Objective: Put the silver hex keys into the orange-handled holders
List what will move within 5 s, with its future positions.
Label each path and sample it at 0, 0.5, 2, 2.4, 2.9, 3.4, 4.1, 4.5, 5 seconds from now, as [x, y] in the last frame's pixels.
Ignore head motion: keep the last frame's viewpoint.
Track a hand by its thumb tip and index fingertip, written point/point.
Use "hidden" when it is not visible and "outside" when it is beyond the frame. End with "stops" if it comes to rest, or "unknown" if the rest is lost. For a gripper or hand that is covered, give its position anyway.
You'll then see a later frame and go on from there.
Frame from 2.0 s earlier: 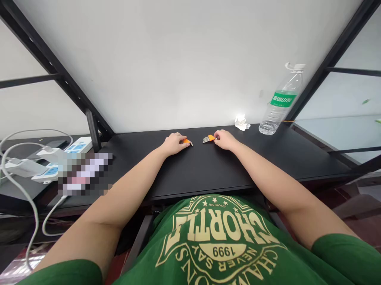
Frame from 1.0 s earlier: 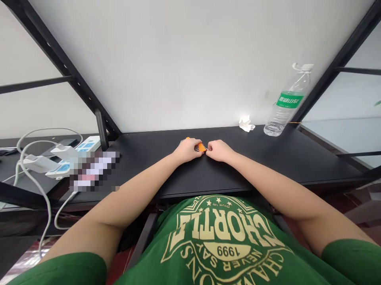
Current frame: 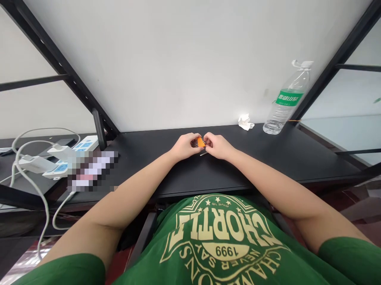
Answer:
large silver hex key: [205, 144] [209, 148] [209, 152] [209, 152] hidden hidden hidden hidden hidden
medium silver hex key: hidden hidden [207, 144] [211, 147] [209, 153] hidden hidden hidden hidden
medium silver hex key: hidden hidden hidden hidden hidden [206, 142] [208, 153] hidden hidden
right hand: [207, 147]/[204, 143] [216, 147]/[216, 148] [208, 146]/[206, 145] [217, 146]/[216, 147] [213, 155]/[211, 154] [210, 145]/[207, 142] [215, 158]/[214, 155] [208, 143]/[207, 142] [208, 146]/[208, 148]

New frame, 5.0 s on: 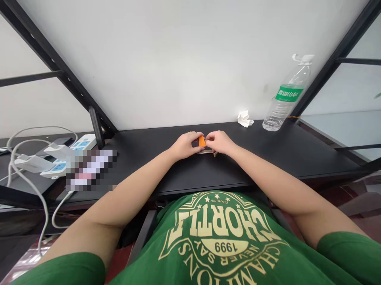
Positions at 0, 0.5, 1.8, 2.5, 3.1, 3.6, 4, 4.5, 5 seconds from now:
small silver hex key: hidden hidden [206, 140] [209, 146] [206, 149] hidden hidden hidden hidden
smallest silver hex key: hidden hidden hidden hidden hidden [206, 139] [209, 147] [206, 149] hidden
left hand: [203, 148]/[205, 138] [197, 147]/[200, 138] [203, 149]/[204, 141] [198, 148]/[200, 138] [199, 149]/[201, 141] [201, 151]/[203, 141] [196, 147]/[197, 139] stops
right hand: [207, 144]/[207, 146] [217, 145]/[221, 147] [207, 143]/[206, 144] [211, 147]/[212, 144] [206, 149]/[207, 148] [210, 142]/[210, 144] [217, 148]/[218, 148] [209, 154]/[208, 151] [215, 145]/[215, 143]

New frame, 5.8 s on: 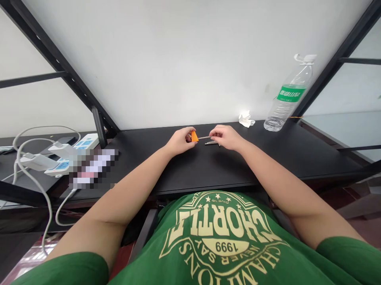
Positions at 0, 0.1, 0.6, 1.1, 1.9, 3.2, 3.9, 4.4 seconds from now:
orange hex key holder: [194, 136] [194, 136] [201, 141] [201, 142] stops
largest silver hex key: [204, 138] [204, 137] [206, 145] [205, 148] [203, 147] [206, 147] [203, 150] [204, 149]
left hand: [196, 143]/[195, 132] [196, 143]/[195, 132] [202, 148]/[204, 138] [201, 149]/[203, 138] [199, 148]/[200, 138] [202, 148]/[202, 138] [200, 150]/[201, 141] [199, 149]/[201, 142]
right hand: [213, 138]/[211, 139] [213, 138]/[211, 139] [200, 146]/[204, 144] [210, 143]/[212, 143] [215, 145]/[212, 146] [204, 142]/[212, 145] [218, 142]/[217, 144] [215, 145]/[213, 146]

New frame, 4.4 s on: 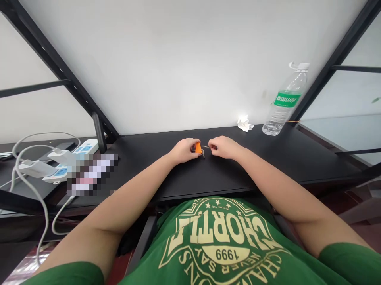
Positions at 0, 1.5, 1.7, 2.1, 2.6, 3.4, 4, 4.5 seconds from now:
medium silver hex key: hidden hidden hidden hidden hidden [213, 145] [206, 149] [206, 146]
right hand: [214, 149]/[213, 151] [205, 154]/[208, 154] [203, 154]/[207, 155] [203, 153]/[207, 158] [202, 153]/[207, 159] [219, 147]/[218, 148] [214, 150]/[211, 151] [214, 145]/[211, 149]

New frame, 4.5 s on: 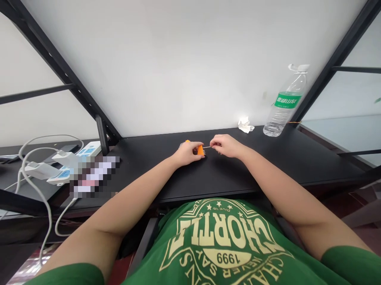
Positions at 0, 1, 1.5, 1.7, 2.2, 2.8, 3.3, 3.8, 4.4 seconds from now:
thin silver hex key: hidden [214, 145] [207, 147] [207, 149] [207, 147] [206, 146] [205, 147] hidden hidden
right hand: [215, 146]/[212, 150] [219, 147]/[218, 149] [213, 151]/[211, 151] [212, 150]/[210, 152] [211, 146]/[208, 150] [213, 145]/[206, 149] [206, 147]/[204, 149] [206, 147]/[210, 149] [221, 146]/[218, 147]

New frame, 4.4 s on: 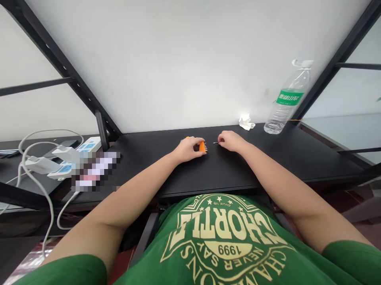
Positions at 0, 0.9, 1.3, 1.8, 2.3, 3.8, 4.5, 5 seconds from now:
small silver hex key: [216, 142] [213, 141] [208, 143] hidden hidden hidden hidden hidden
right hand: [221, 143]/[219, 144] [218, 145]/[217, 146] [214, 144]/[211, 147] unknown

